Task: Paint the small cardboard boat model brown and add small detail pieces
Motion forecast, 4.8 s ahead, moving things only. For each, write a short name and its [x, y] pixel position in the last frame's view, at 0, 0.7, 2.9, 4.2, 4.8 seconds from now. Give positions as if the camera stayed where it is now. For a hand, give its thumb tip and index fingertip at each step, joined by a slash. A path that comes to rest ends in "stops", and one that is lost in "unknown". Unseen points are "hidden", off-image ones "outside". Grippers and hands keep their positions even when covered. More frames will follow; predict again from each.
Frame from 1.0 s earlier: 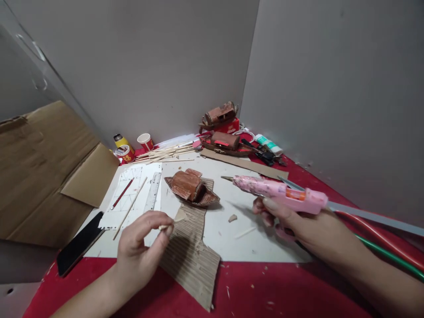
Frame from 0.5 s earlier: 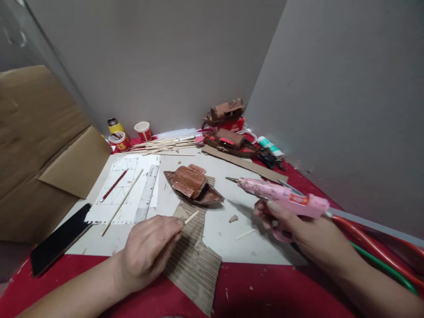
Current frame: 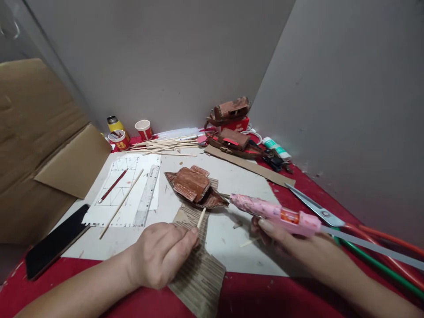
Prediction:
pink hot glue gun: [277, 214] [249, 204] [294, 208] [294, 195] [290, 215]
longer wooden stick piece: [200, 220] [201, 214] [187, 209] [198, 229] [211, 241]
left hand: [187, 249]/[205, 232] [188, 234]/[199, 223] [185, 203]/[188, 205] [193, 212]/[184, 221] [202, 229]/[199, 226]
right hand: [257, 220]/[251, 226] [236, 212]/[218, 197] [275, 214]/[257, 206] [278, 202]/[274, 195] [293, 223]/[281, 201]

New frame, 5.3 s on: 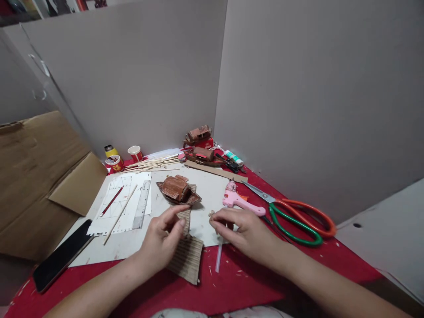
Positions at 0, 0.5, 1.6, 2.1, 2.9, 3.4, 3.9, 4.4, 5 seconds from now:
longer wooden stick piece: [212, 215] [206, 201] [198, 192] [185, 187] [220, 177] [229, 181] [232, 185] [207, 201] [191, 213]
shorter wooden stick piece: [220, 223] [220, 223] [220, 223] [220, 223] [220, 223] [210, 217] [201, 211] [175, 214] [176, 217]
small brown cardboard boat with flat roof panels: [178, 191] [178, 191] [176, 190] [165, 186] stops
left hand: [184, 220]/[190, 210] [150, 191]/[145, 183] [149, 176]/[154, 177] [138, 172]/[144, 174] [130, 173]/[132, 172] [220, 222]/[219, 225] [195, 215]/[200, 214] [180, 220]/[177, 218] [172, 222]/[178, 219]
right hand: [212, 223]/[212, 230] [204, 198]/[206, 203] [196, 188]/[203, 188] [184, 182]/[190, 183] [217, 173]/[221, 176] [225, 178]/[223, 177] [229, 181]/[226, 180] [204, 192]/[210, 201] [186, 202]/[192, 210]

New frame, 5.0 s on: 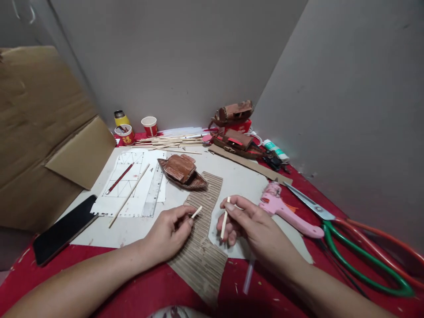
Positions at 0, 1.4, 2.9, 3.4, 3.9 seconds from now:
longer wooden stick piece: [225, 218] [220, 232] stops
shorter wooden stick piece: [196, 213] [195, 213] [199, 215] [197, 217] [207, 219]
long flat cardboard strip: [249, 164] [249, 164] [244, 156] [257, 160] [257, 160]
left hand: [192, 220]/[200, 217] [190, 217]/[191, 223] [200, 236]/[209, 229] [197, 239]/[215, 236] [207, 244]/[224, 241]
right hand: [221, 202]/[223, 211] [275, 232]/[263, 221] [262, 167]/[262, 162] [338, 215]/[332, 214] [354, 240]/[346, 230]

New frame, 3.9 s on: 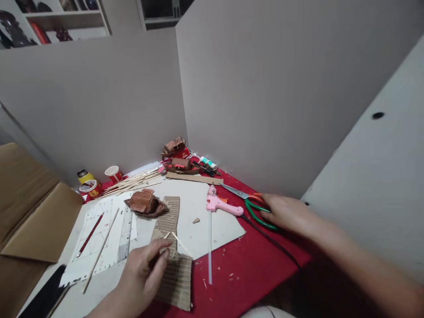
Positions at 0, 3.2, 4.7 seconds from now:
scissors with green and orange handles: [250, 203] [254, 213] [207, 183]
long flat cardboard strip: [194, 178] [184, 183] [173, 190]
brown cardboard boat with rounded canopy: [181, 166] [181, 166] [171, 172]
left hand: [164, 255]/[173, 245] [186, 175]/[188, 177] [183, 193]/[185, 194]
right hand: [262, 209]/[258, 205] [244, 221]/[246, 225] [209, 191]/[227, 190]

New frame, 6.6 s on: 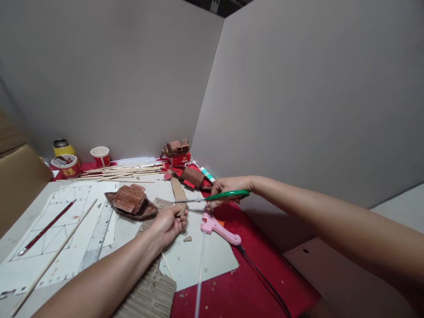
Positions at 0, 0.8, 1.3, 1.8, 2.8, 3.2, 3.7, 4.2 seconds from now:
scissors with green and orange handles: [212, 197] [209, 178] [207, 178] [238, 177] [187, 244] [188, 248] [192, 246] [187, 247]
small cardboard rectangle: hidden [194, 221] [200, 229] [207, 230] [162, 266] [160, 273] [162, 271] [111, 259]
left hand: [185, 202]/[189, 204] [197, 220]/[194, 218] [206, 227]/[203, 226] [215, 240]/[207, 223] [174, 277]/[158, 268] [167, 274]/[163, 272] [166, 269]/[164, 271] [119, 260]/[112, 259]
right hand: [209, 207]/[223, 204] [209, 181]/[209, 176] [200, 180]/[201, 178] [224, 180]/[230, 184] [165, 269]/[176, 249] [164, 283]/[175, 259] [167, 281]/[176, 258] [167, 273]/[177, 260]

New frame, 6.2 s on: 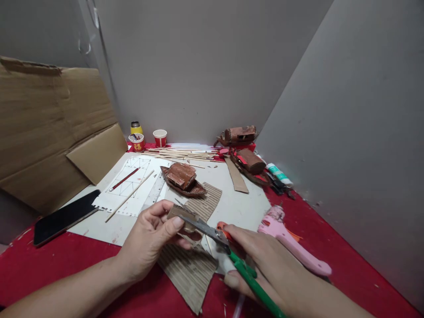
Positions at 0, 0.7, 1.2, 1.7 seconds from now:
scissors with green and orange handles: [227, 246] [229, 255] [229, 252] [228, 249]
left hand: [187, 219]/[182, 220] [189, 224]/[186, 225] [188, 224]/[186, 225] [191, 232]/[187, 233]

